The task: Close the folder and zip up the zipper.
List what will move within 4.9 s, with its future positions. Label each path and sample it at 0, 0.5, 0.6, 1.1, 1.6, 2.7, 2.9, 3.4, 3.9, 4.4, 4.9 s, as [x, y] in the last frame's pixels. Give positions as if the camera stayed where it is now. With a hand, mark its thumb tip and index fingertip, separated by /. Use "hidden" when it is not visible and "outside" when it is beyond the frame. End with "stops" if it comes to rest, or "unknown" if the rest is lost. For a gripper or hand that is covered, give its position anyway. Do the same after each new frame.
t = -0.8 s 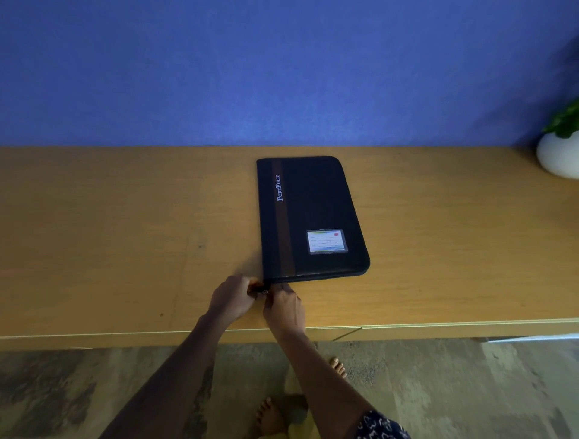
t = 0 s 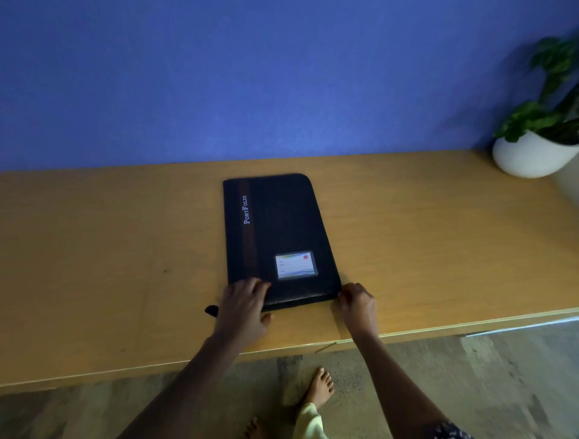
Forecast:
black zippered portfolio folder: [276, 238] [275, 243] [273, 242] [272, 251] [272, 249] [276, 244] [275, 242] [274, 238] [271, 237] [274, 237] [267, 238]
left hand: [272, 314]/[266, 281] [291, 320]/[305, 291] [283, 332]/[299, 301] [301, 346]/[306, 317] [329, 243]/[302, 218] [315, 190]/[304, 183] [316, 188]/[305, 184] [317, 187]/[307, 181] [298, 186]/[291, 178] [240, 192]/[219, 189] [233, 194]/[225, 189]
right hand: [344, 298]/[341, 294] [335, 304]/[332, 303] [333, 298]/[331, 299] [331, 249]/[329, 249] [328, 242]/[328, 242] [324, 210]/[323, 210] [324, 216]/[323, 217] [322, 189]/[320, 189] [300, 179]/[295, 178] [289, 172]/[288, 175] [229, 173]/[229, 173]

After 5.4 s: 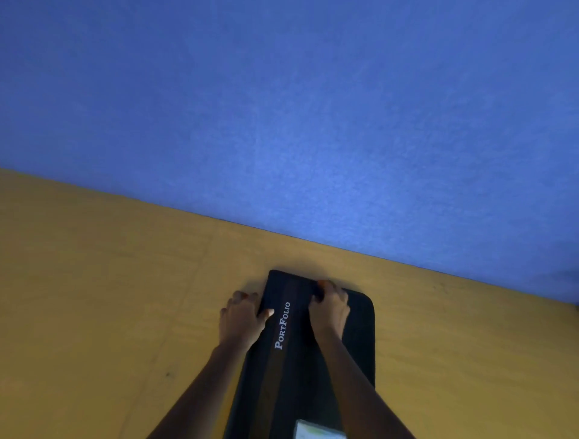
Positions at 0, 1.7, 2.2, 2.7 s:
black zippered portfolio folder: [306, 371] [188, 327] [171, 305] [175, 294]
left hand: [270, 309]/[255, 300] [118, 336]/[112, 336] [115, 308]/[109, 307] [121, 298]/[118, 294]

